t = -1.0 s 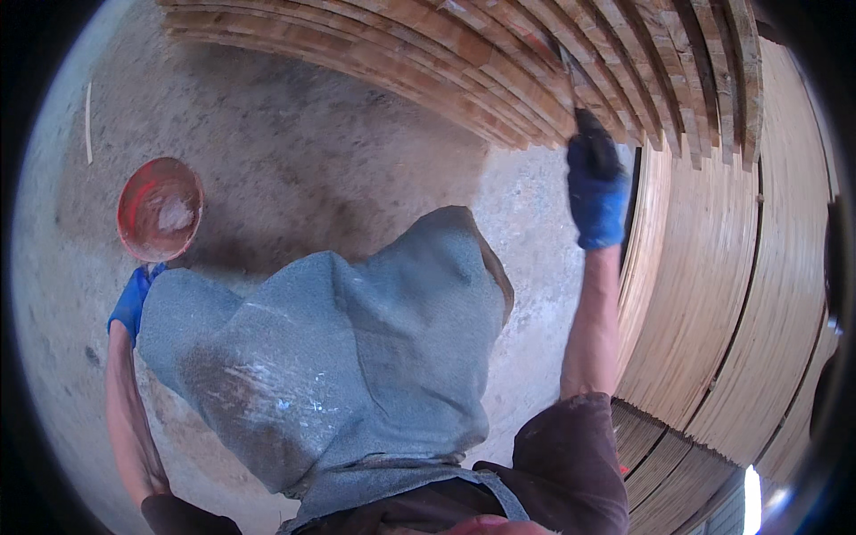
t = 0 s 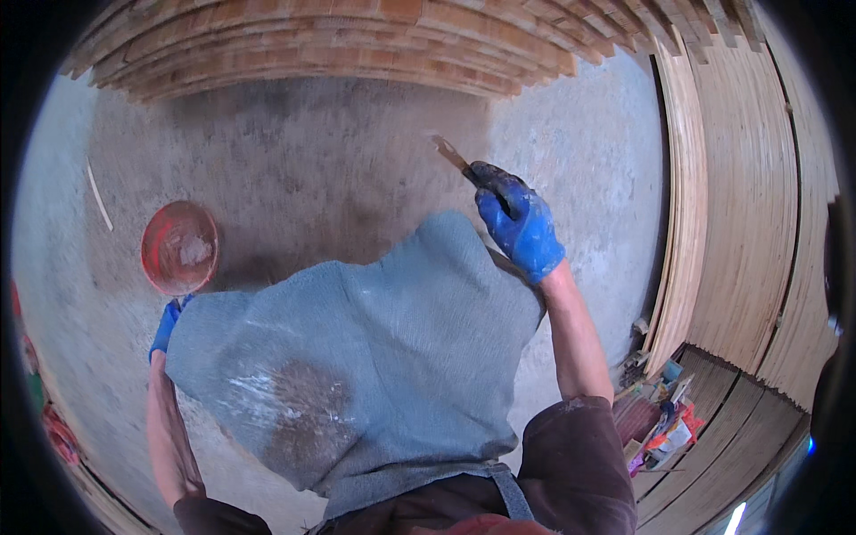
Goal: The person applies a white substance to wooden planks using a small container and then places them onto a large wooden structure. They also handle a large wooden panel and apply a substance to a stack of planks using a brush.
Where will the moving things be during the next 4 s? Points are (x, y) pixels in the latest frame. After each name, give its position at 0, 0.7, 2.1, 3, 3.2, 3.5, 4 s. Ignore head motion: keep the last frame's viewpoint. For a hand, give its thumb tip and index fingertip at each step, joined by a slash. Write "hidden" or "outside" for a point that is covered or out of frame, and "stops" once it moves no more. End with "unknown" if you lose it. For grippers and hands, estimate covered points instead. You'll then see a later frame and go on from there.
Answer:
metal putty knife: (456, 159) (545, 16) (467, 10) outside (527, 18) outside outside
right hand: (488, 196)/(482, 171) (566, 66)/(565, 44) (504, 54)/(496, 23) (554, 47)/(550, 24) (564, 60)/(554, 31) (512, 48)/(503, 15) (549, 49)/(544, 29)

